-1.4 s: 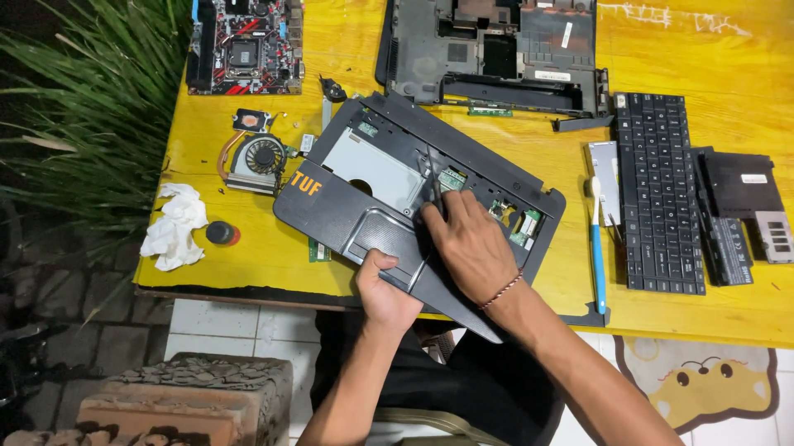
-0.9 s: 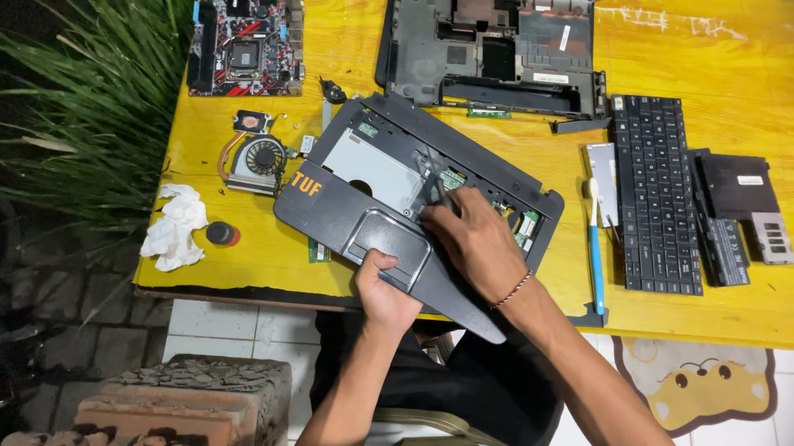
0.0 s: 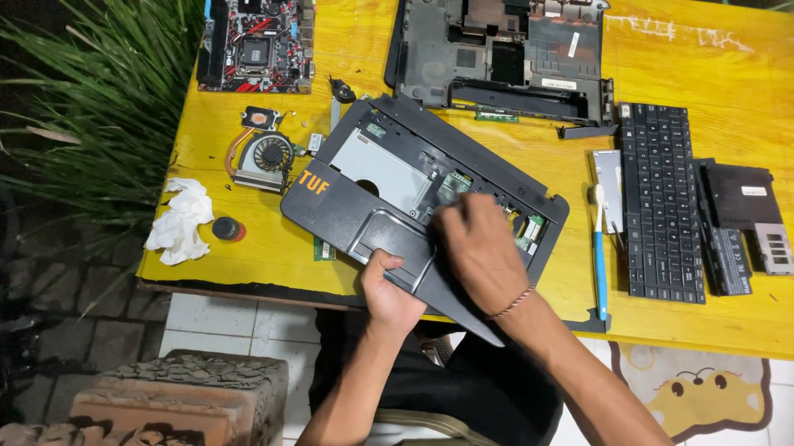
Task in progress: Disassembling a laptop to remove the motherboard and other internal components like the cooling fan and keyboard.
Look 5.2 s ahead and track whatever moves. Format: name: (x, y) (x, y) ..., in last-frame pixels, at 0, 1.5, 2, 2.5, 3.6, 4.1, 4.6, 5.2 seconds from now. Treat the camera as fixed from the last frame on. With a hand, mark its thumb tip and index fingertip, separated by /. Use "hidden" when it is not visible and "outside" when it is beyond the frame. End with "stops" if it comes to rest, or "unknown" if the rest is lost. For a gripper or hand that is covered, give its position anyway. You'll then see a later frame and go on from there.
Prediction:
dark-handled screwdriver: hidden (473, 192) (480, 234) (478, 242) (471, 241) (473, 239) (498, 239) (523, 272)
left hand: (397, 252)/(412, 221) (396, 253)/(407, 220) (400, 254)/(413, 225) (398, 254)/(413, 223) (399, 255)/(410, 224) (398, 255)/(409, 225) (396, 257)/(410, 227) (396, 260)/(404, 236)
right hand: (453, 223)/(452, 214) (457, 221)/(452, 218) (479, 244)/(482, 229) (480, 248)/(484, 241) (474, 250)/(477, 240) (476, 248)/(479, 237) (496, 244)/(495, 232) (544, 295)/(532, 283)

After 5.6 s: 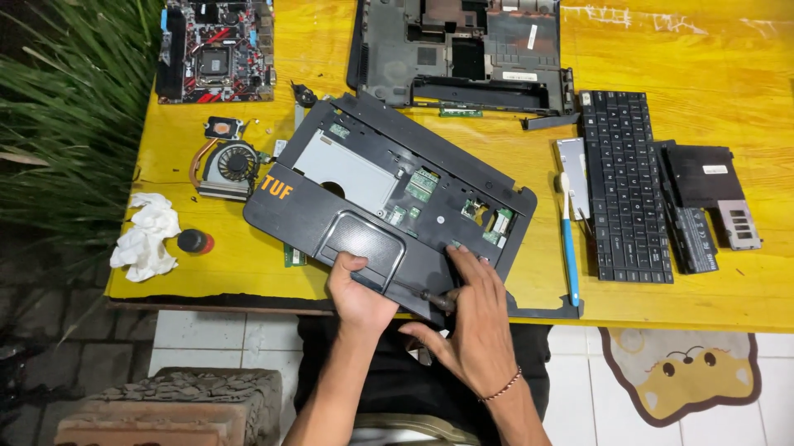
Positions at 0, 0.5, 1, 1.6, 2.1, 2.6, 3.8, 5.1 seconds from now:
black laptop top case with motherboard: (391, 211) (394, 213) (393, 214) (379, 191) (381, 219) (383, 225) (353, 217) (526, 196)
dark-handled screwdriver: (428, 296) (430, 298) (429, 297) (453, 308) (501, 228) (528, 217) (399, 294) hidden
left hand: (364, 259)/(374, 230) (361, 253)/(377, 231) (363, 256)/(371, 233) (335, 265)/(345, 226) (342, 290)/(349, 241) (346, 296)/(353, 241) (334, 303)/(335, 257) (509, 293)/(514, 180)
right hand: (399, 331)/(449, 300) (425, 309)/(452, 304) (428, 308)/(455, 307) (424, 332)/(467, 305) (472, 236)/(510, 253) (496, 223)/(521, 246) (397, 322)/(430, 313) (453, 174)/(420, 158)

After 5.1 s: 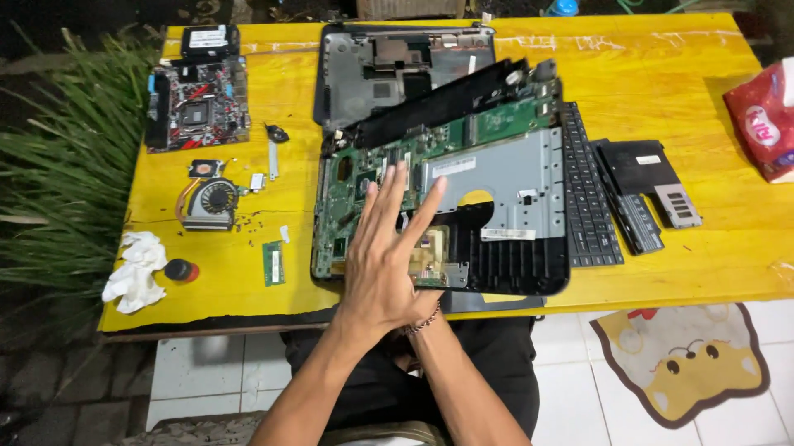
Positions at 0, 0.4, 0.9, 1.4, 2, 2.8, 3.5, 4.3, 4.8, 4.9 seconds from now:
black laptop top case with motherboard: (440, 192) (451, 203) (453, 202) (452, 211) (422, 233) (421, 233) (397, 231) (399, 234) (397, 228) (393, 225)
dark-handled screwdriver: hidden hidden hidden hidden (612, 276) (579, 272) (542, 244) (536, 229) (556, 239) (562, 251)
left hand: (449, 281)/(440, 183) (452, 286)/(461, 189) (458, 278)/(465, 183) (459, 283)/(454, 186) (463, 300)/(434, 218) (475, 304)/(428, 214) (457, 305)/(416, 217) (459, 312)/(416, 219) (455, 305)/(418, 212) (459, 296)/(417, 210)
right hand: (363, 176)/(342, 168) (414, 190)/(409, 192) (461, 238)/(463, 245) (537, 290)/(546, 307) (558, 273)/(576, 297) (544, 269)/(547, 265) (523, 254)/(538, 240) (536, 254)/(536, 263) (532, 244)/(541, 248) (540, 258)/(537, 240)

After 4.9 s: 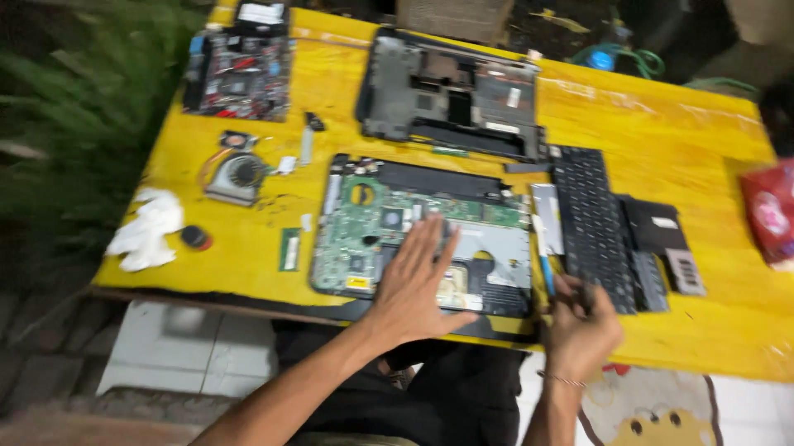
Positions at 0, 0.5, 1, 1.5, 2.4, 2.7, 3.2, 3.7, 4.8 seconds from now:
dark-handled screwdriver: (583, 294) (430, 225) (289, 162) (309, 156) (308, 151) (326, 147) (361, 150) (533, 274) (540, 285)
left hand: (479, 318)/(458, 226) (480, 313)/(456, 263) (469, 307)/(447, 247) (470, 308)/(455, 237) (476, 306)/(464, 234) (477, 305)/(470, 236) (480, 305)/(481, 253) (416, 256)/(403, 166) (399, 236)/(398, 233)
right hand: (560, 296)/(560, 279) (421, 225)/(440, 226) (310, 180)/(315, 182) (301, 179)/(316, 179) (313, 173)/(317, 172) (327, 170)/(325, 165) (348, 166)/(358, 163) (516, 273)/(530, 266) (532, 275)/(525, 285)

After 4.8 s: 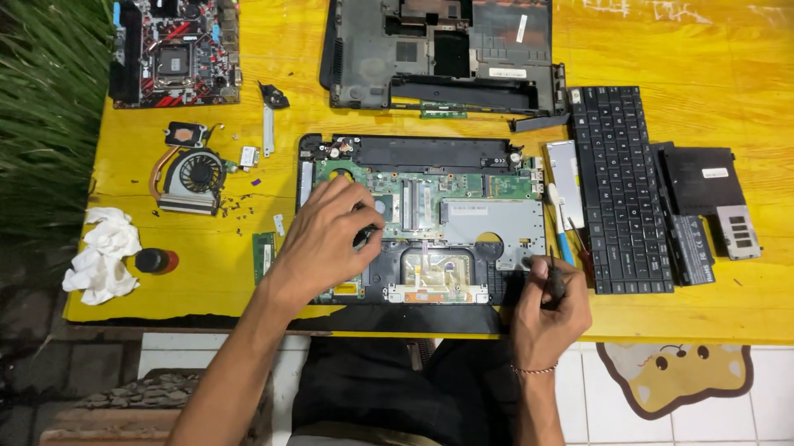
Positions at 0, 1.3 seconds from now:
dark-handled screwdriver: (553, 275) (525, 274)
right hand: (543, 264)/(536, 275) (526, 264)/(525, 296)

